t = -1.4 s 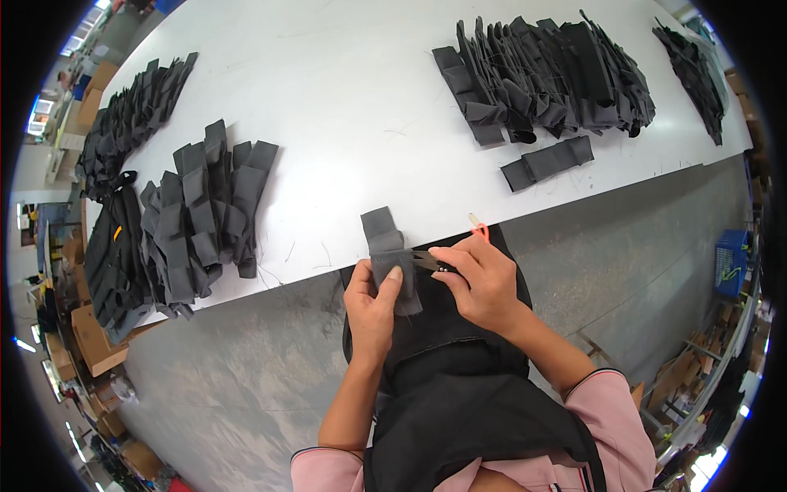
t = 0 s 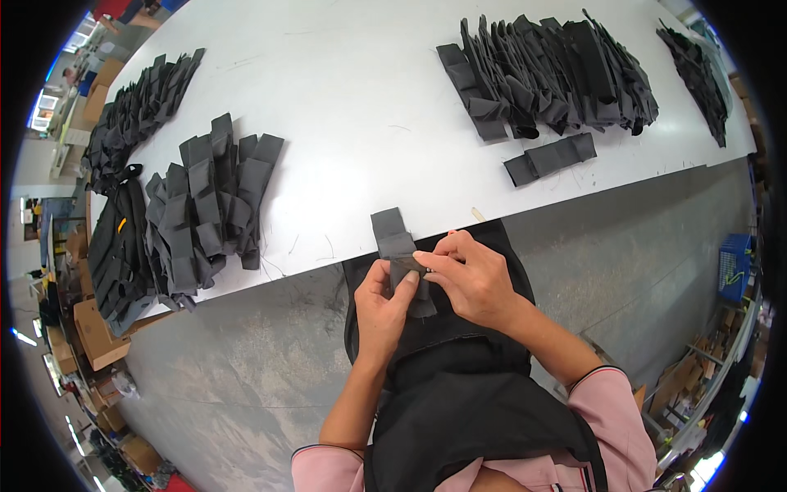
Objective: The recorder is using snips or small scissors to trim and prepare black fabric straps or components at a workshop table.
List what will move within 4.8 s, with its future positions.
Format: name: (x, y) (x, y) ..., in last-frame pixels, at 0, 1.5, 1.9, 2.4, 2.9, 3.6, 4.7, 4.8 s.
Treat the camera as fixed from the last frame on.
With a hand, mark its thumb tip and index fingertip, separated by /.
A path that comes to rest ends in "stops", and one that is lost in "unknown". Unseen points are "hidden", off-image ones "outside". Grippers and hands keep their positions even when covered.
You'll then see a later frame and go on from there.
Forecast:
black thread snips with orange cord: (433, 266) (455, 278) (443, 274) (443, 283) (450, 282) (439, 289) (562, 162) (550, 165)
dark grey looped fabric strap: (401, 260) (408, 258) (410, 261) (413, 263) (418, 266) (422, 268) (258, 182) (248, 188)
left hand: (413, 272)/(409, 271) (398, 248)/(403, 241) (403, 249)/(407, 243) (408, 251)/(412, 247) (413, 254)/(416, 249) (419, 254)/(422, 251) (262, 244)/(278, 216) (250, 244)/(261, 216)
right hand: (434, 274)/(422, 253) (450, 286)/(451, 268) (449, 283)/(448, 267) (451, 290)/(448, 271) (451, 298)/(446, 283) (444, 299)/(445, 283) (566, 173)/(556, 145) (550, 176)/(549, 151)

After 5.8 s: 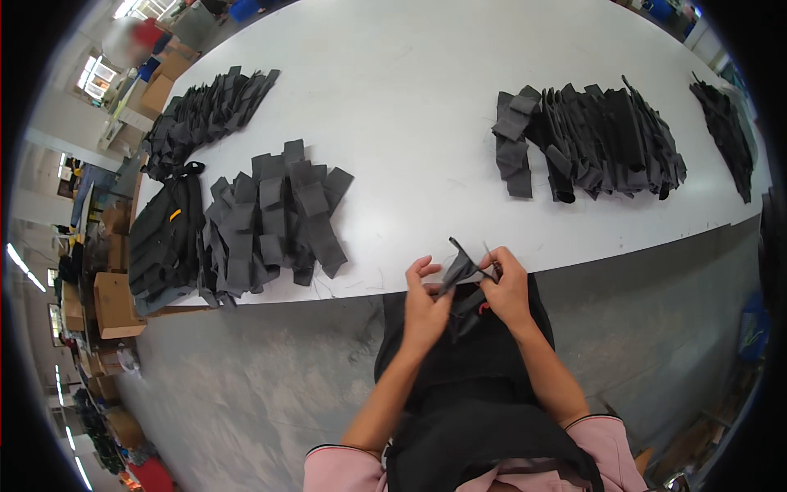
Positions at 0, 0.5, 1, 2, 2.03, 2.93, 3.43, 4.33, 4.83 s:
black thread snips with orange cord: (493, 262) (485, 289) (471, 308) (483, 309) (487, 307) (462, 320) (460, 333) (472, 345) (476, 343)
dark grey looped fabric strap: (462, 280) (451, 301) (453, 309) (460, 313) (461, 313) (447, 344) (450, 354) (454, 366) (461, 335)
left hand: (454, 286)/(436, 259) (425, 275)/(449, 295) (430, 278)/(447, 308) (434, 282)/(445, 313) (436, 282)/(447, 313) (450, 294)/(460, 323) (462, 309)/(470, 336) (469, 325)/(471, 352) (456, 300)/(455, 329)
right hand: (482, 276)/(484, 265) (467, 314)/(464, 286) (473, 317)/(469, 297) (482, 314)/(481, 296) (482, 314)/(482, 295) (483, 318)/(473, 316) (482, 331)/(474, 330) (484, 344)/(477, 339) (475, 342)/(475, 338)

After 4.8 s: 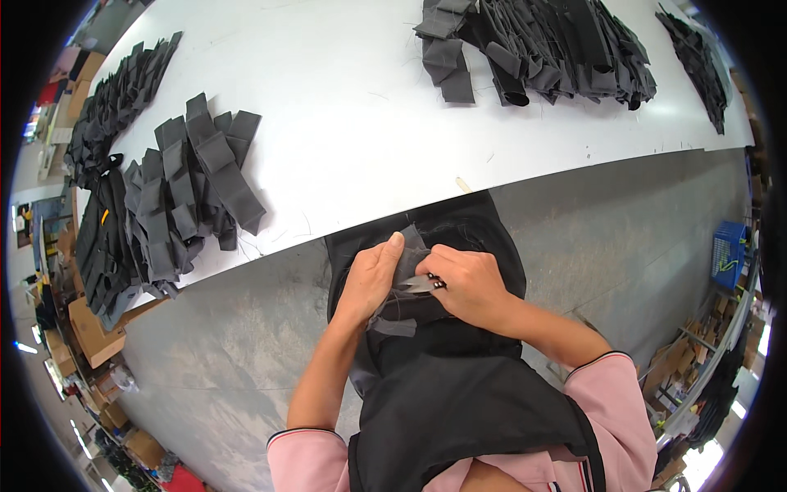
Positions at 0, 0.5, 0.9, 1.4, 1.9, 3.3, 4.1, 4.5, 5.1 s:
black thread snips with orange cord: (430, 282) (463, 251) (483, 211) (449, 236) (437, 237) (449, 239) (411, 288) (405, 290) (402, 261)
dark grey looped fabric strap: (406, 278) (411, 271) (414, 271) (406, 229) (385, 230) (384, 247) (352, 235) (352, 232) (350, 226)
left hand: (398, 234)/(404, 267) (389, 232)/(405, 258) (396, 236)/(407, 265) (405, 262)/(394, 229) (413, 270)/(378, 222) (403, 268)/(389, 232) (325, 233)/(356, 204) unknown
right hand: (429, 280)/(427, 276) (435, 258)/(430, 239) (451, 230)/(456, 240) (426, 241)/(423, 233) (423, 246)/(415, 226) (438, 255)/(434, 241) (417, 294)/(413, 277) (414, 294)/(410, 280) (407, 270)/(408, 251)

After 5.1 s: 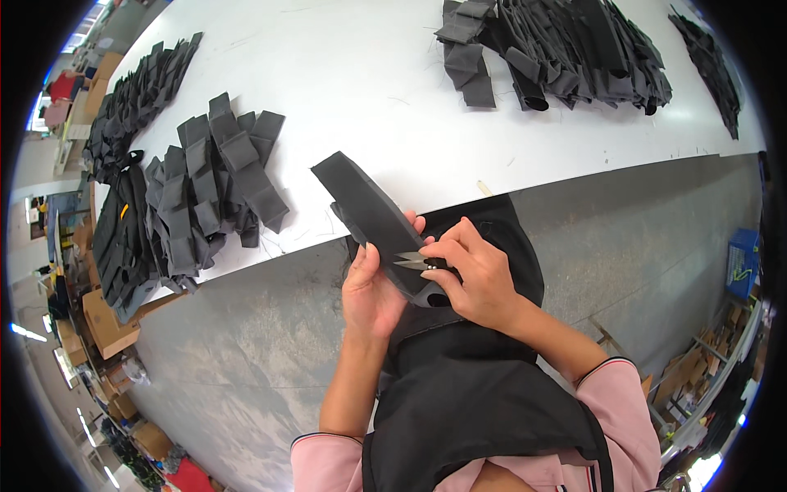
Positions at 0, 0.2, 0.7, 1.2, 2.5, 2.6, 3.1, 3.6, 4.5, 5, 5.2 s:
black thread snips with orange cord: (425, 262) (418, 264) (458, 260) (449, 264) (432, 292) (422, 296) (441, 285) (467, 291) (457, 245) (457, 250) (448, 256)
dark grey looped fabric strap: (375, 226) (376, 229) (389, 233) (395, 243) (396, 258) (400, 257) (390, 253) (399, 254) (409, 271) (413, 272) (416, 274)
left hand: (365, 240)/(390, 211) (369, 243)/(391, 215) (370, 242)/(396, 224) (372, 248)/(398, 236) (396, 257)/(403, 273) (399, 256)/(405, 273) (367, 246)/(402, 258) (391, 248)/(412, 234) (403, 259)/(416, 262) (413, 264)/(423, 259) (420, 266)/(428, 256)
right hand: (430, 271)/(431, 252) (424, 271)/(421, 256) (456, 267)/(459, 251) (448, 270)/(450, 253) (430, 300)/(432, 282) (423, 303)/(423, 285) (434, 290)/(437, 270) (442, 287)/(440, 287) (464, 256)/(458, 237) (465, 259)/(460, 241) (450, 264)/(445, 244)

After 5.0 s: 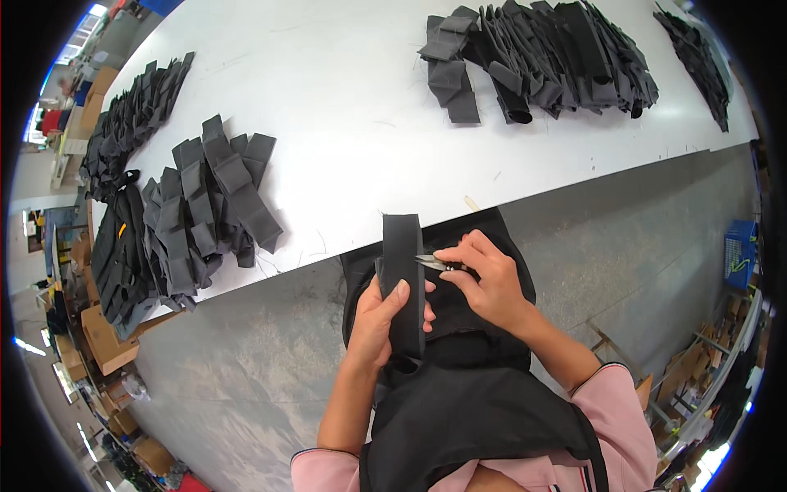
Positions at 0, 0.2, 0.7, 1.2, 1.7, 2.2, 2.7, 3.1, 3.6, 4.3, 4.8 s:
black thread snips with orange cord: (445, 264) (437, 271) (447, 238) (457, 228) (458, 229) (490, 232) (483, 193) (464, 238) (445, 261) (445, 261) (432, 270)
dark grey looped fabric strap: (403, 288) (406, 289) (423, 291) (422, 284) (419, 264) (442, 252) (444, 276) (414, 284) stops
left hand: (403, 280)/(413, 274) (410, 282)/(417, 272) (424, 289)/(424, 264) (408, 253)/(417, 225) (428, 265)/(423, 233) (448, 272)/(445, 232) (374, 258)/(364, 226) (426, 269)/(425, 261) (426, 272)/(426, 263) (430, 278)/(424, 268) (434, 278)/(427, 267)
right hand: (453, 273)/(447, 256) (439, 279)/(433, 260) (430, 253)/(429, 233) (453, 236)/(455, 217) (462, 238)/(462, 224) (487, 241)/(491, 223) (461, 207)/(463, 204) (453, 245)/(460, 222) (449, 268)/(448, 249) (454, 268)/(450, 252) (441, 272)/(432, 254)

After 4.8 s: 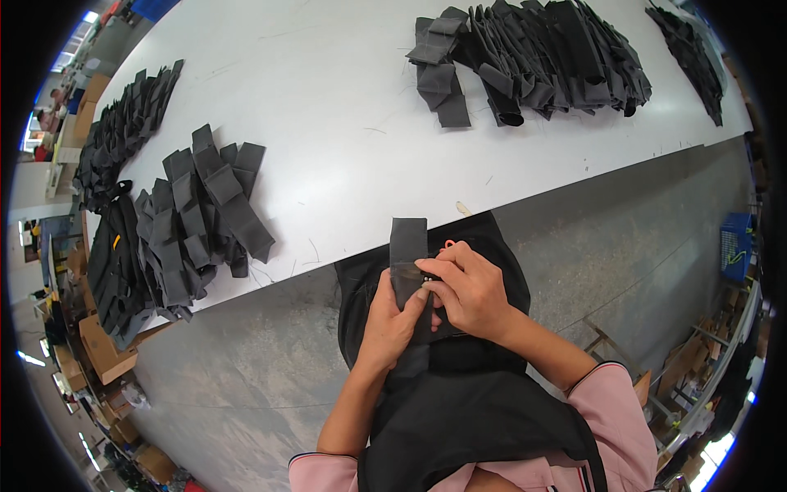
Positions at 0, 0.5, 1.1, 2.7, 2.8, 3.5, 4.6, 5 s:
black thread snips with orange cord: (424, 278) (444, 267) (430, 282) (459, 276) (459, 275) (451, 270) (444, 267) (452, 268)
left hand: (426, 286)/(419, 275) (426, 285)/(421, 274) (425, 292)/(421, 281) (411, 300)/(403, 278) (408, 300)/(400, 278) (415, 302)/(407, 280) (415, 302)/(407, 273) (416, 305)/(408, 272)
right hand: (433, 280)/(424, 263) (439, 276)/(440, 257) (441, 285)/(436, 269) (447, 283)/(450, 260) (453, 282)/(457, 260) (454, 277)/(455, 261) (448, 273)/(449, 258) (453, 278)/(451, 257)

